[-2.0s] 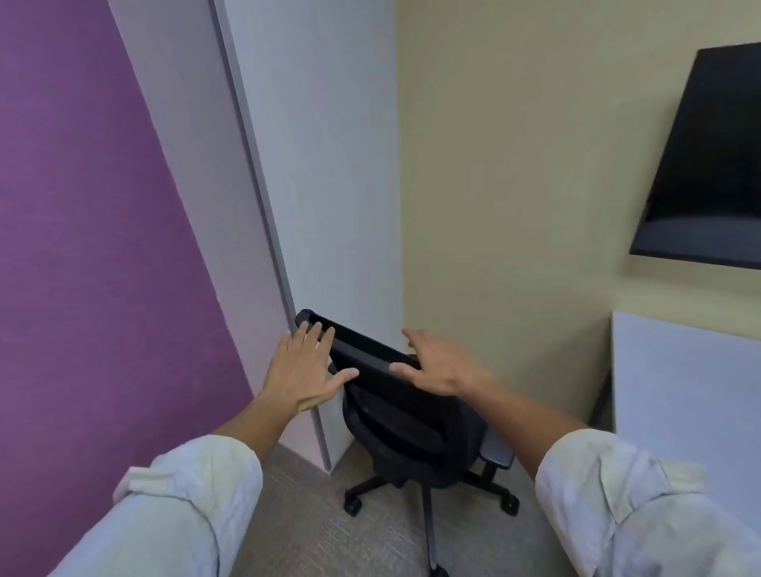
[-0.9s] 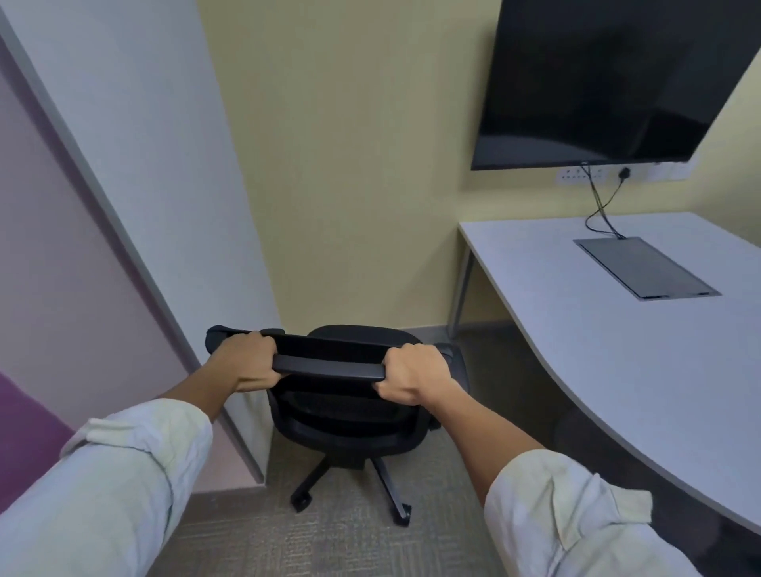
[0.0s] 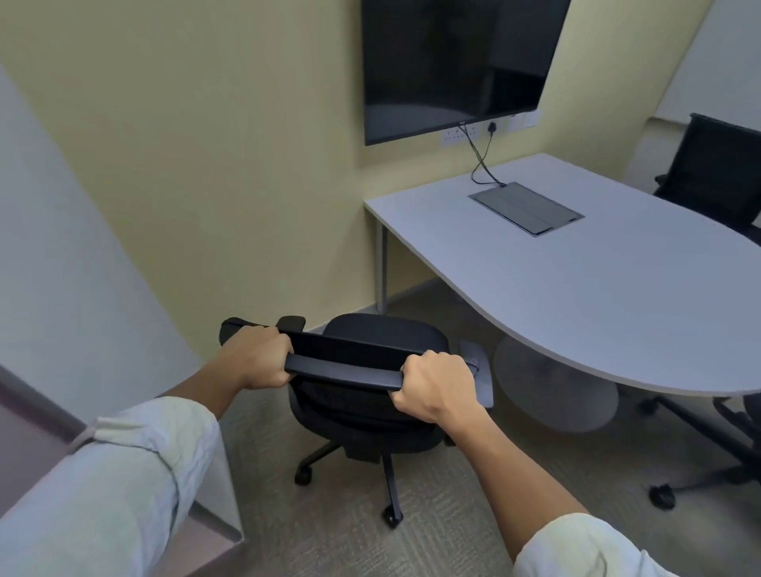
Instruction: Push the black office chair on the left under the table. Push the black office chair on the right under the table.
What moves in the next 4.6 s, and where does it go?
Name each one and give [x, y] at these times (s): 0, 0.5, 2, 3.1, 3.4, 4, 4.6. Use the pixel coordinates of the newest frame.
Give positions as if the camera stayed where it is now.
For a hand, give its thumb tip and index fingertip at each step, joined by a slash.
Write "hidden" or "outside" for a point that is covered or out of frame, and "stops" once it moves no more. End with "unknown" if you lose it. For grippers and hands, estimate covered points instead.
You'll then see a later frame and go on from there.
black office chair: [363, 395] [378, 328] [390, 225] [612, 267] stops
left hand: [282, 369]/[267, 369] [312, 293]/[306, 290] [359, 188]/[358, 189] [507, 240]/[519, 220] [650, 296]/[664, 269] outside outside
right hand: [400, 389]/[419, 391] [403, 321]/[415, 324] [392, 208]/[397, 210] [600, 334]/[633, 305] [760, 413]/outside outside outside

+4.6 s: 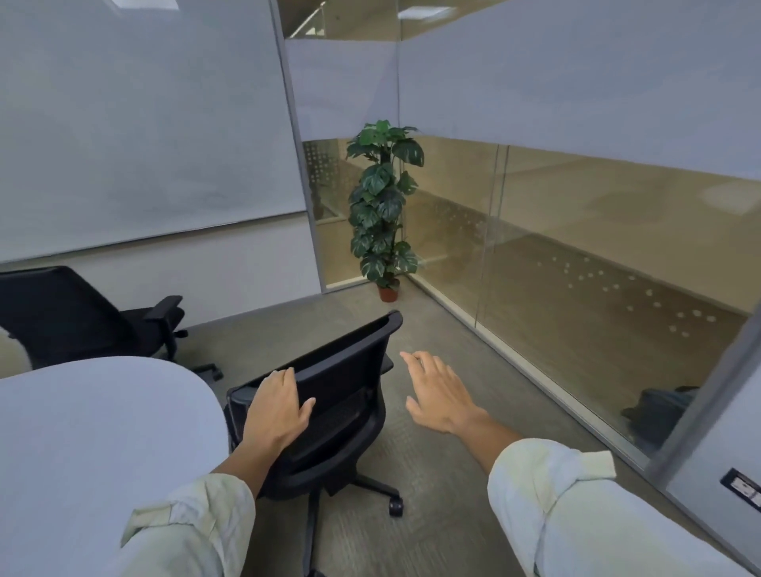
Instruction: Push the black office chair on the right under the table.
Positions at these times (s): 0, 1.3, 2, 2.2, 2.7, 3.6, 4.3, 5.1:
black office chair: [327, 416] [358, 440] [364, 475] [357, 477] [353, 476] [293, 517] [251, 530] [222, 502]
left hand: [312, 399]/[290, 378] [425, 383]/[388, 420] [461, 368]/[452, 413] [454, 365]/[449, 407] [449, 353]/[448, 394] [378, 377]/[374, 426] [322, 376]/[311, 427] [345, 282]/[315, 313]
right hand: [408, 395]/[405, 349] [436, 352]/[443, 331] [445, 342]/[434, 324] [438, 339]/[426, 321] [433, 330]/[419, 314] [368, 349]/[354, 333] [311, 350]/[302, 331] [331, 270]/[308, 260]

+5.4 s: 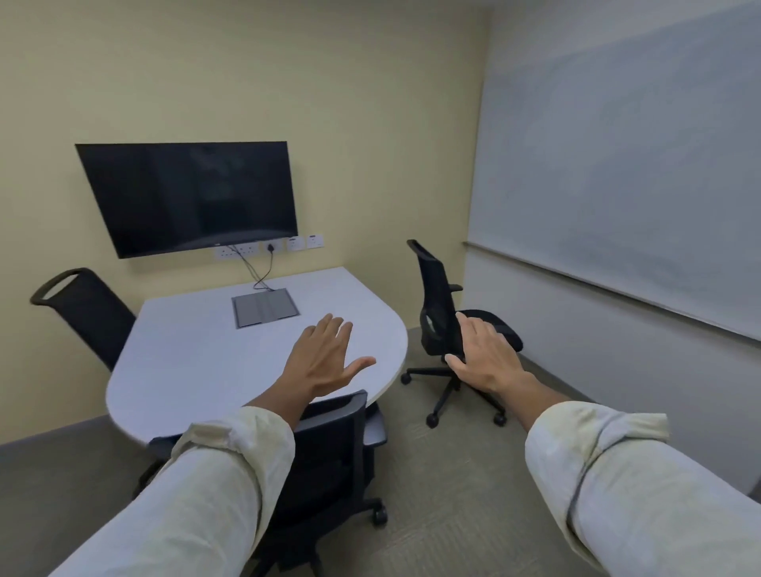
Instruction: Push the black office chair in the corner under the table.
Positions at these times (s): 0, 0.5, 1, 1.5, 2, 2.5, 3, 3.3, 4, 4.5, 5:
left hand: [372, 355]/[344, 328] [404, 288]/[385, 265] [432, 254]/[412, 238] [434, 239]/[417, 230] [413, 231]/[407, 224] [406, 249]/[412, 237] [416, 257]/[418, 254] [427, 263]/[424, 262] [456, 276]/[448, 277] [461, 267]/[454, 269] [471, 263]/[464, 266]
right hand: [447, 353]/[462, 311] [463, 289]/[480, 261] [473, 260]/[485, 237] [467, 248]/[475, 230] [430, 241]/[438, 228] [415, 254]/[423, 245] [425, 262]/[429, 262] [445, 268]/[449, 271] [494, 277]/[499, 277] [494, 269]/[499, 269] [500, 262]/[504, 261]

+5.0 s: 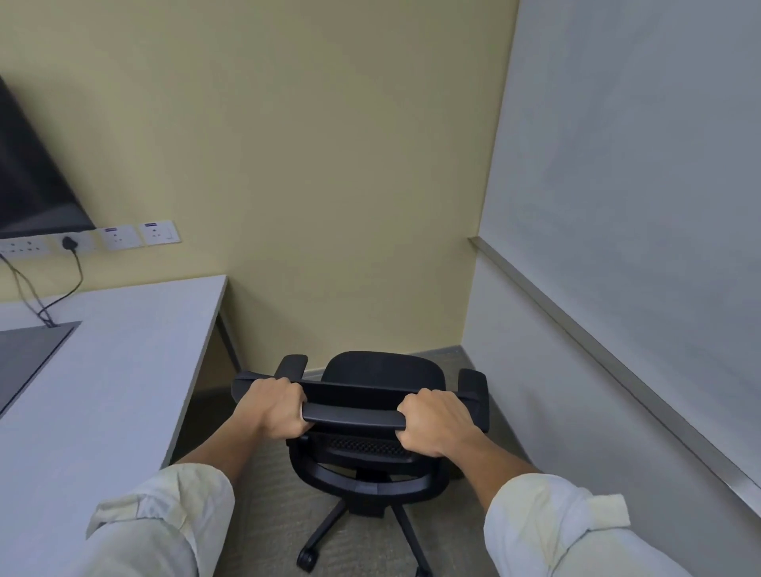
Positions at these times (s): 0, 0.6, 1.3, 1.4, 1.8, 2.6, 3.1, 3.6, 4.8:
black office chair: [369, 438] [371, 464] [331, 439] [324, 431] [306, 420] [281, 404] [253, 396] [238, 385] [213, 368]
left hand: [307, 415]/[289, 420] [383, 486]/[362, 499] [338, 420]/[320, 436] [338, 406]/[318, 422] [338, 370]/[323, 387] [324, 321]/[317, 334] [280, 305]/[275, 313] [260, 291]/[260, 298] [234, 280]/[228, 286]
right hand: [401, 428]/[413, 431] [481, 444]/[494, 440] [416, 376]/[425, 370] [409, 362]/[417, 356] [386, 324]/[390, 320] [342, 283]/[347, 276] [293, 274]/[295, 271] [268, 264]/[271, 258] [243, 260]/[244, 256]

